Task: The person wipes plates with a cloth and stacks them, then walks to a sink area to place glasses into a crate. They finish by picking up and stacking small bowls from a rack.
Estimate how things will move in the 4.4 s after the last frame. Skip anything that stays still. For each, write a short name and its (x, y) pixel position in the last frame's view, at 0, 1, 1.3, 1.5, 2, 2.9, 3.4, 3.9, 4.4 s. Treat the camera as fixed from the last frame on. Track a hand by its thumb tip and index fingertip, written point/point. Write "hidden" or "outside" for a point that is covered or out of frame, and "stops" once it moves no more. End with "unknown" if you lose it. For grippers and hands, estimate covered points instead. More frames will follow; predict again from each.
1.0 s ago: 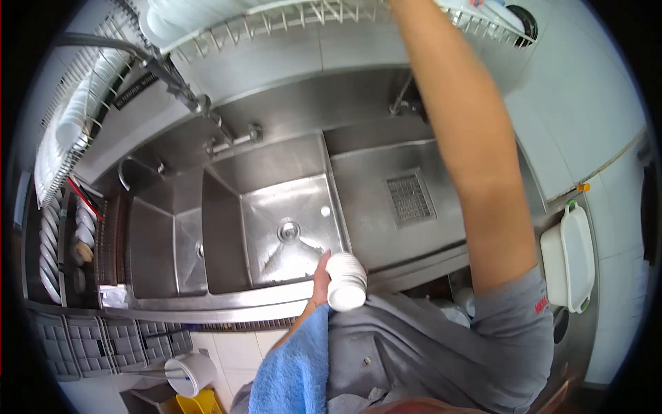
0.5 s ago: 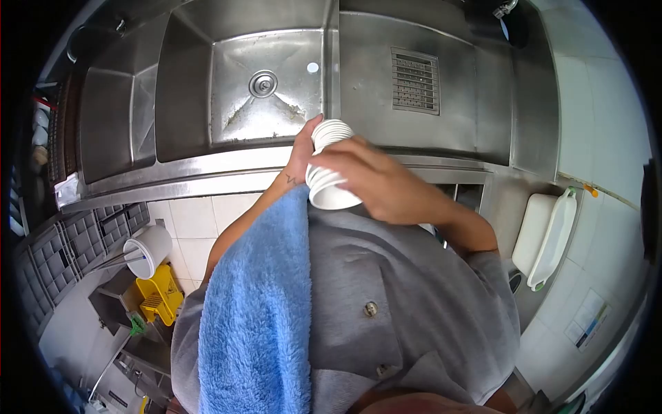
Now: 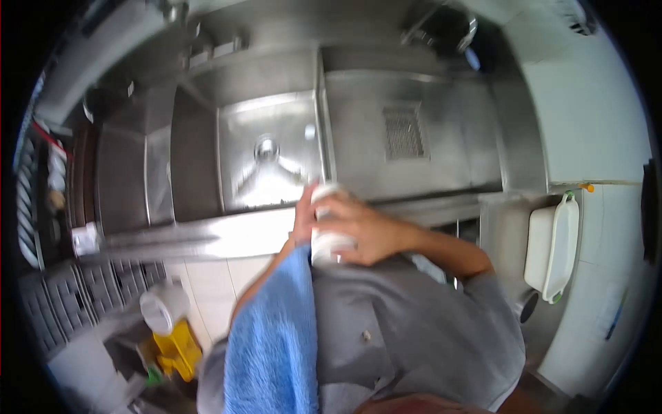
small white bowl: (332, 248) hidden hidden hidden hidden hidden outside hidden outside

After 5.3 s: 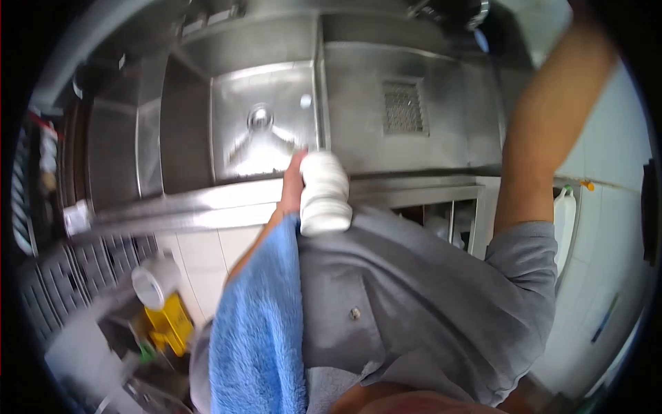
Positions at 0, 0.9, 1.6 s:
stack of small white bowls: (325, 193) (317, 208) (259, 229)
left hand: (306, 149)/(335, 162) (303, 154)/(324, 165) (244, 193)/(275, 193)

